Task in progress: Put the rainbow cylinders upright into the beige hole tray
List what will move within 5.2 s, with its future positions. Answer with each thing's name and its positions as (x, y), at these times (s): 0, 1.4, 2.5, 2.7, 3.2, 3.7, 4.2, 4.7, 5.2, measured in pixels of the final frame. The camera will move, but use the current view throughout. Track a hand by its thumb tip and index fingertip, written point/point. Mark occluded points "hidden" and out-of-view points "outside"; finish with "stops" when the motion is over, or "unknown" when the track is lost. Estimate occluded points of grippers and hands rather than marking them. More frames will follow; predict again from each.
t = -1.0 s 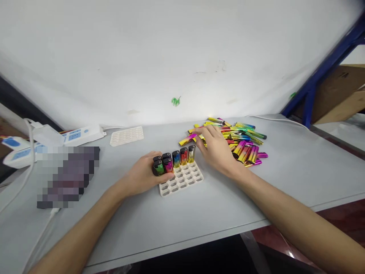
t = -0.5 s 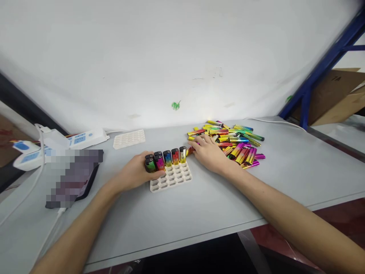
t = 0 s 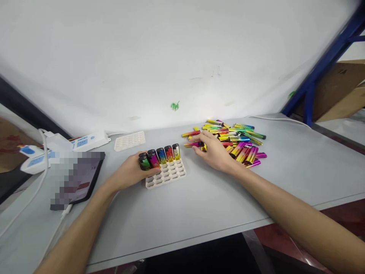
beige hole tray: (165, 173) (171, 175) (177, 180) (179, 183) (178, 184) (178, 184) (178, 180) (170, 177) (165, 175)
magenta and gold lighter: (194, 144) (207, 147) (185, 160) (181, 164) (178, 166) (176, 167) (175, 166) (168, 162) (162, 160)
silver and gold lighter: hidden hidden (201, 141) (201, 141) (201, 141) (201, 141) (204, 140) (206, 138) (204, 134)
left hand: (160, 171)/(155, 164) (165, 171)/(158, 163) (170, 174)/(163, 171) (172, 177)/(163, 173) (179, 177)/(170, 172) (179, 175)/(168, 172) (178, 172)/(168, 170) (170, 169)/(160, 166) (165, 168)/(156, 164)
right hand: (194, 146)/(190, 142) (203, 137)/(210, 153) (183, 163)/(186, 163) (179, 171)/(180, 164) (176, 171)/(178, 165) (174, 171)/(180, 169) (201, 138)/(203, 143) (208, 142)/(206, 139) (204, 144)/(205, 136)

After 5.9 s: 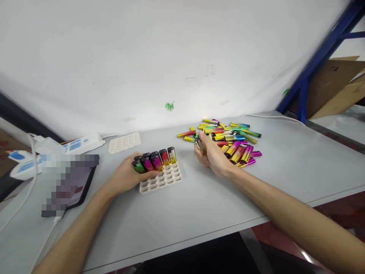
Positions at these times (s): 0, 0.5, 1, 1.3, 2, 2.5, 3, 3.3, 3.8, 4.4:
beige hole tray: (160, 177) (161, 177) (170, 180) stops
magenta and gold lighter: (157, 163) (158, 163) (166, 166) stops
silver and gold lighter: (200, 145) (204, 142) (200, 143) (186, 154) (177, 165) (175, 162) stops
blue and gold lighter: hidden hidden hidden hidden hidden hidden hidden hidden (244, 139) (206, 137)
left hand: (160, 172)/(149, 166) (161, 171)/(149, 169) (169, 174)/(156, 173) (170, 174)/(159, 173) (171, 174)/(162, 171) (167, 174)/(159, 172) (164, 180)/(158, 162) (160, 196)/(144, 169) (160, 194)/(148, 174) (159, 193)/(144, 169)
right hand: (196, 134)/(204, 154) (201, 131)/(208, 152) (202, 132)/(196, 147) (182, 155)/(187, 151) (175, 167)/(179, 162) (175, 162)/(182, 159) (176, 165)/(182, 164) (182, 163)/(191, 167) (245, 140)/(241, 137) (208, 124)/(204, 143)

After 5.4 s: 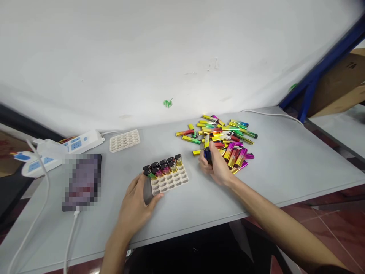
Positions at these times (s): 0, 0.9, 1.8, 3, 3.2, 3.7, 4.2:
blue and gold lighter: (208, 155) (203, 155) (185, 166) (176, 165) stops
red and gold lighter: hidden hidden hidden (214, 164) (214, 164) (214, 164) (208, 172)
left hand: (160, 191)/(148, 175) (160, 191)/(148, 175) (160, 192)/(148, 174) (161, 192)/(148, 174) (161, 191)/(149, 172) (186, 179)/(185, 161) (172, 187)/(165, 170)
right hand: (207, 142)/(207, 162) (206, 145)/(201, 163) (184, 169)/(184, 162) (204, 162)/(205, 156) (210, 166)/(211, 158) (210, 170)/(213, 158) (206, 179)/(207, 168)

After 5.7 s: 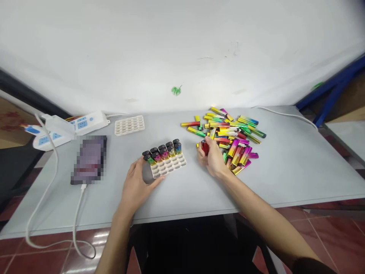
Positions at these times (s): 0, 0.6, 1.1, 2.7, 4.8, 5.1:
red and gold lighter: (205, 148) (204, 145) (171, 163) (156, 166) stops
blue and gold lighter: (209, 157) (209, 157) (209, 157) (211, 155) hidden (177, 165)
right hand: (207, 133)/(205, 155) (207, 136)/(198, 152) (172, 167)/(172, 160) (212, 157)/(212, 154) unknown

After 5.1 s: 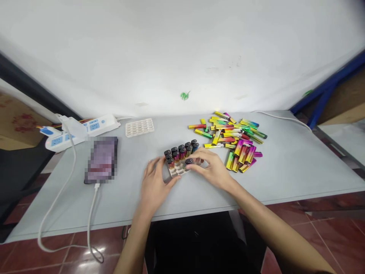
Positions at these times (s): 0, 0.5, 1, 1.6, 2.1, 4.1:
blue and gold lighter: (190, 162) (180, 163) stops
green and gold lighter: (230, 160) (230, 160) (230, 160) (230, 159) (216, 159) (212, 152)
crimson and gold lighter: (236, 164) (236, 164) (236, 164) (229, 157) (224, 152) hidden
right hand: (187, 167)/(187, 161) (180, 165)/(178, 159) (181, 163)/(184, 163) (226, 165)/(229, 164) (216, 163)/(219, 162) (213, 140)/(211, 159)

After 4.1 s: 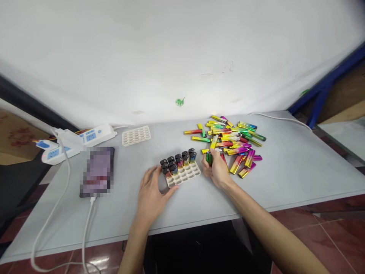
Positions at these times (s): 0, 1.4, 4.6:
green and gold lighter: (209, 158) (181, 167) (181, 167)
crimson and gold lighter: hidden (221, 157) (215, 168)
right hand: (210, 146)/(209, 165) (207, 165)/(206, 166) (221, 157)/(210, 172)

